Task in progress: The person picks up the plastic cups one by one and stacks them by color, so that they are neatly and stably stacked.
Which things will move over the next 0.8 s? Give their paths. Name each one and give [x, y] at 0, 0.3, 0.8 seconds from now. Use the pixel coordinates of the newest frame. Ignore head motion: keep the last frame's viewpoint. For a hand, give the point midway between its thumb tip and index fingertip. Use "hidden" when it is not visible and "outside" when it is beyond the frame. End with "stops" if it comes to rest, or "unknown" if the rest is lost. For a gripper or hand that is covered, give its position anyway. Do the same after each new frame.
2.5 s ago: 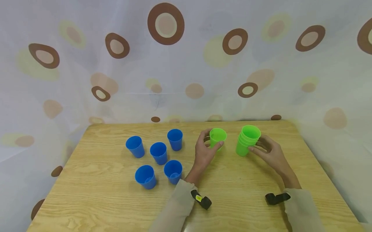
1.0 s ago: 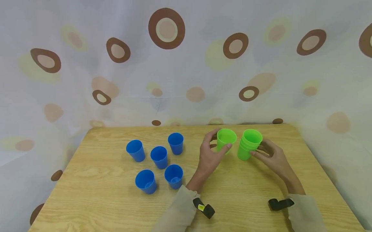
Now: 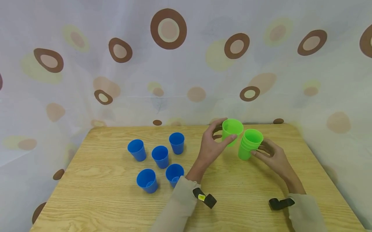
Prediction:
green plastic cup: [231, 131] [235, 129] [241, 123]
left hand: [233, 127] [237, 123] [242, 118]

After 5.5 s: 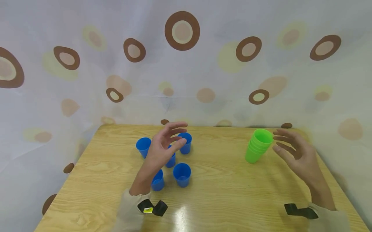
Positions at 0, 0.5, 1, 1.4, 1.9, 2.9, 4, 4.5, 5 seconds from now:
left hand: [189, 131] [163, 128] [144, 125] [143, 129] [143, 135] [146, 141] [149, 143] stops
right hand: [277, 140] [273, 141] [267, 143] [261, 144] [252, 147] [220, 157] [190, 168] stops

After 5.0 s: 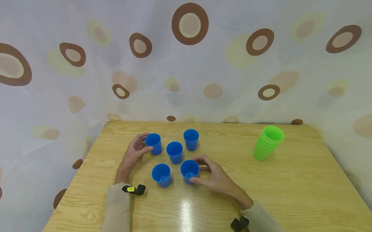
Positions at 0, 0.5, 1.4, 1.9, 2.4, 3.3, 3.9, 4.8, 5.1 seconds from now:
blue plastic cup: [189, 171] [191, 166] [183, 153] [175, 147] [168, 138] [159, 131] [155, 130] [152, 135] [152, 138]
right hand: [195, 167] [197, 162] [189, 150] [182, 144] [175, 135] [166, 128] [162, 126] [159, 131] [160, 133]

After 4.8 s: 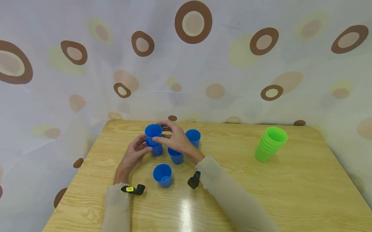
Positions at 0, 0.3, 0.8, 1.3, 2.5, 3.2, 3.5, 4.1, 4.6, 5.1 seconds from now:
blue plastic cup: [153, 135] [154, 137] [154, 142] stops
right hand: [161, 130] [161, 132] [163, 132] [167, 136] [172, 163] [171, 168] [170, 169] [171, 170] [169, 172] [169, 173]

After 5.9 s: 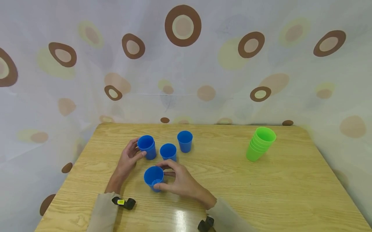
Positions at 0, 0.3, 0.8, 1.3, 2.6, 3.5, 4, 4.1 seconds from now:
blue plastic cup: [154, 178] [155, 174] [155, 165] [154, 156] [151, 133] [145, 136] [145, 140] [145, 144]
right hand: [161, 173] [163, 169] [162, 160] [162, 150] [158, 129] [153, 131] [153, 135] [153, 135]

